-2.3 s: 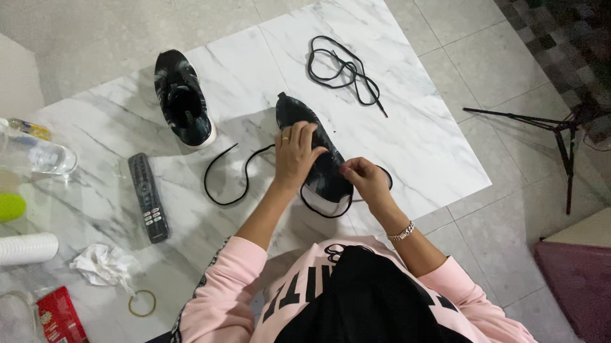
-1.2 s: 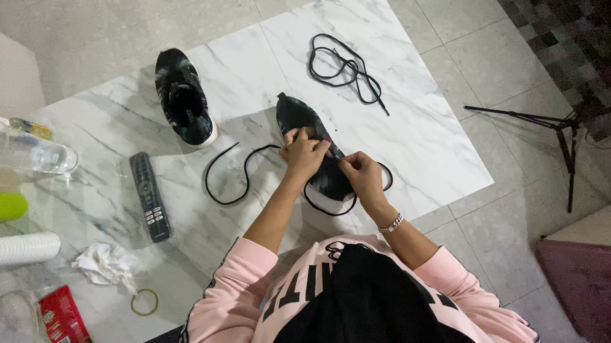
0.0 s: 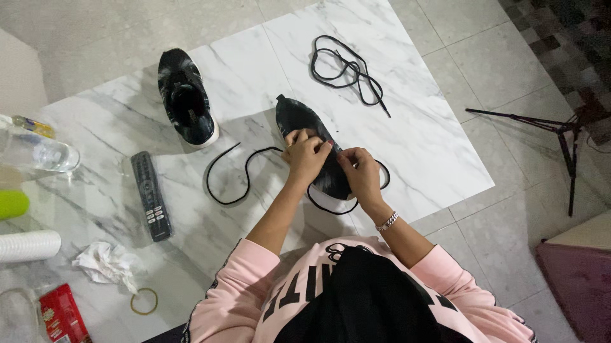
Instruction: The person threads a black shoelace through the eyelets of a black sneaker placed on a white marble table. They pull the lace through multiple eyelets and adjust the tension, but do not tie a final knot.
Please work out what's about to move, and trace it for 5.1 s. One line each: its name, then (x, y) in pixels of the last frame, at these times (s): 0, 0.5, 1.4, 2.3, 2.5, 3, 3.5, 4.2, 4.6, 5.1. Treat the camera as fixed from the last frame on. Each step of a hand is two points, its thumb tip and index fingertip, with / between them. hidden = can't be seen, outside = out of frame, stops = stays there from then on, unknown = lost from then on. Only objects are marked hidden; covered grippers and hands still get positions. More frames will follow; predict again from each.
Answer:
black shoelace: (332, 212) (333, 213) (332, 215) (333, 213) (333, 213) (334, 213) (339, 205) (349, 147) stops
left hand: (332, 145)/(324, 152) (328, 147)/(322, 153) (330, 148)/(322, 154) (330, 148)/(322, 152) (329, 146)/(323, 152) (330, 146)/(325, 153) (336, 156)/(331, 152) (340, 167)/(337, 162) stops
right hand: (340, 158)/(342, 157) (344, 163)/(345, 161) (342, 160)/(346, 156) (343, 159)/(346, 156) (343, 157)/(345, 154) (337, 151)/(341, 148) (339, 139)/(341, 136) (370, 94)/(369, 94) (363, 124)/(365, 109) (351, 137)/(350, 135)

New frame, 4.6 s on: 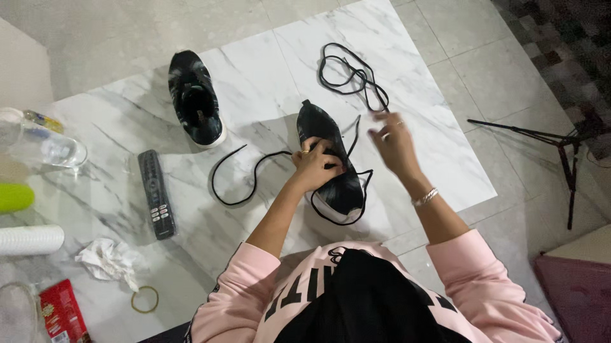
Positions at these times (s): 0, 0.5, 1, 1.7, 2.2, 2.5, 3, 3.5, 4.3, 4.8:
black sneaker with white sole: (330, 162) (330, 161) (330, 160) (330, 162) (326, 159) (325, 159) (325, 158) (330, 153) (337, 150) (340, 149)
left hand: (343, 173)/(339, 169) (343, 172)/(341, 168) (342, 174)/(341, 172) (333, 210)/(316, 211) (336, 203)/(343, 207) (314, 171)/(318, 151) (343, 190)/(328, 168) (335, 191)/(326, 161) (332, 187)/(299, 148) (337, 184)/(308, 153)
right hand: (369, 132)/(372, 118) (357, 144)/(356, 142) (401, 116)/(401, 114) (350, 164)/(351, 156) (349, 163)/(350, 160) (349, 165)/(349, 161) (345, 162)/(345, 157) (356, 140)/(359, 138) (358, 163)/(358, 154) (369, 152)/(371, 151)

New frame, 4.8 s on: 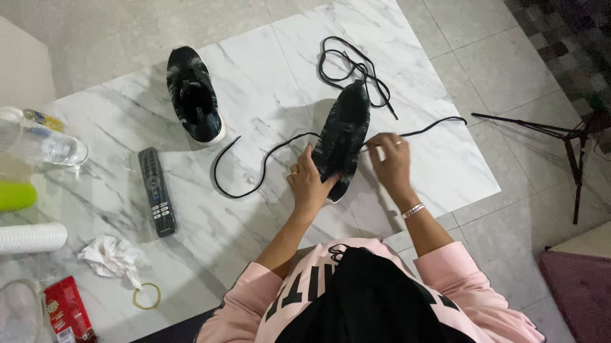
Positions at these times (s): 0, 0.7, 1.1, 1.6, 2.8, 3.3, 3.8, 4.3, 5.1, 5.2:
black shoelace: (365, 145) (365, 148) (359, 151) (357, 152) (356, 148) (358, 146) (365, 148) (321, 134) stops
left hand: (338, 177)/(309, 146) (338, 178)/(313, 148) (336, 174)/(334, 153) (339, 163)/(339, 160) (329, 155)/(332, 152) (353, 178)/(340, 145) (347, 175)/(337, 148) (329, 136)/(323, 137) (329, 136)/(324, 136) (331, 142)/(325, 142)
right hand: (370, 144)/(372, 142) (368, 152)/(369, 140) (359, 153)/(359, 149) (359, 154)/(360, 152) (359, 148)/(359, 153) (360, 145)/(362, 145) (364, 146)/(364, 145) (353, 155)/(358, 143) (353, 157)/(355, 143) (354, 160)/(353, 144)

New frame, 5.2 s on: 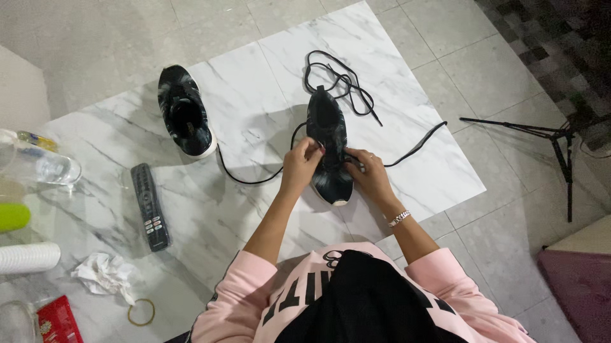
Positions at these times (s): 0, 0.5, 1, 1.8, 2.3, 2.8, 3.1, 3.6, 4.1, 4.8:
black shoelace: (317, 143) (346, 140) (375, 140) (382, 145) (376, 144) (375, 146) (366, 151) (373, 141) (360, 161) (368, 140)
left hand: (323, 150)/(318, 149) (345, 142)/(345, 139) (328, 171)/(328, 151) (321, 181)/(323, 158) (316, 178)/(321, 159) (314, 159)/(321, 148) (351, 157)/(351, 148) (319, 146)/(322, 143) (355, 163)/(358, 153) (301, 120)/(311, 122)
right hand: (347, 166)/(345, 150) (328, 161)/(330, 154) (414, 124)/(408, 128) (392, 141)/(395, 145) (361, 153)/(362, 150) (351, 162)/(353, 162) (355, 157)/(354, 156) (401, 140)/(399, 142) (366, 157)/(365, 159) (396, 150)/(396, 144)

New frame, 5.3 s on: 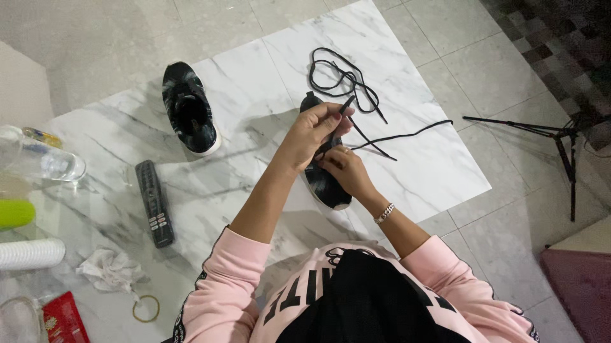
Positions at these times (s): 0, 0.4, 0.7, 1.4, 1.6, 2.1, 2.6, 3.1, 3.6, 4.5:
black shoelace: (363, 136) (359, 133) (362, 133) (363, 135) (368, 134) (361, 146) (365, 144) (376, 138) (379, 137) (353, 159)
left hand: (337, 116)/(348, 111) (321, 139)/(332, 141) (336, 158)/(334, 155) (325, 167)/(319, 167) (324, 169)/(319, 169) (352, 147)/(348, 150) (339, 160)/(339, 171) (308, 169)/(309, 179) (295, 174)/(292, 184) (311, 177)/(313, 175)
right hand: (321, 164)/(323, 157) (333, 152)/(333, 153) (343, 145)/(343, 146) (379, 121)/(378, 124) (389, 116)/(389, 117) (361, 138)/(362, 141) (386, 128)/(384, 130) (408, 121)/(404, 123) (426, 115)/(423, 114) (351, 169)/(349, 169)

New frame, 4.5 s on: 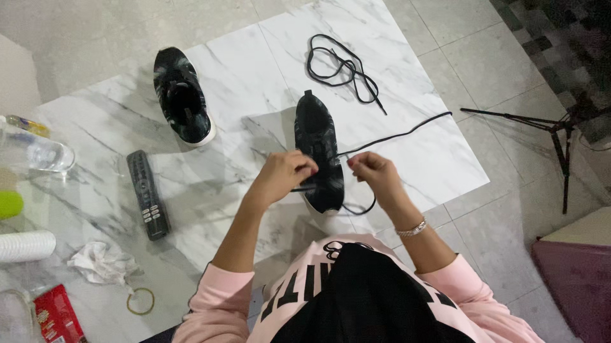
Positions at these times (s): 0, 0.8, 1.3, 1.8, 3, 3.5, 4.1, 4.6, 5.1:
left hand: (312, 172)/(315, 170) (322, 160)/(331, 152) (328, 157)/(330, 150) (329, 156)/(330, 150) (328, 159)/(330, 143) (329, 157)/(327, 146) (322, 156)/(327, 143) (327, 151)/(326, 146) (325, 151)/(325, 146)
right hand: (353, 165)/(351, 165) (343, 169)/(343, 167) (348, 162)/(352, 160) (340, 165)/(345, 163) (340, 164)/(342, 164) (340, 161)/(342, 159) (337, 163)/(340, 158) (337, 162)/(341, 161) (335, 157)/(336, 147)

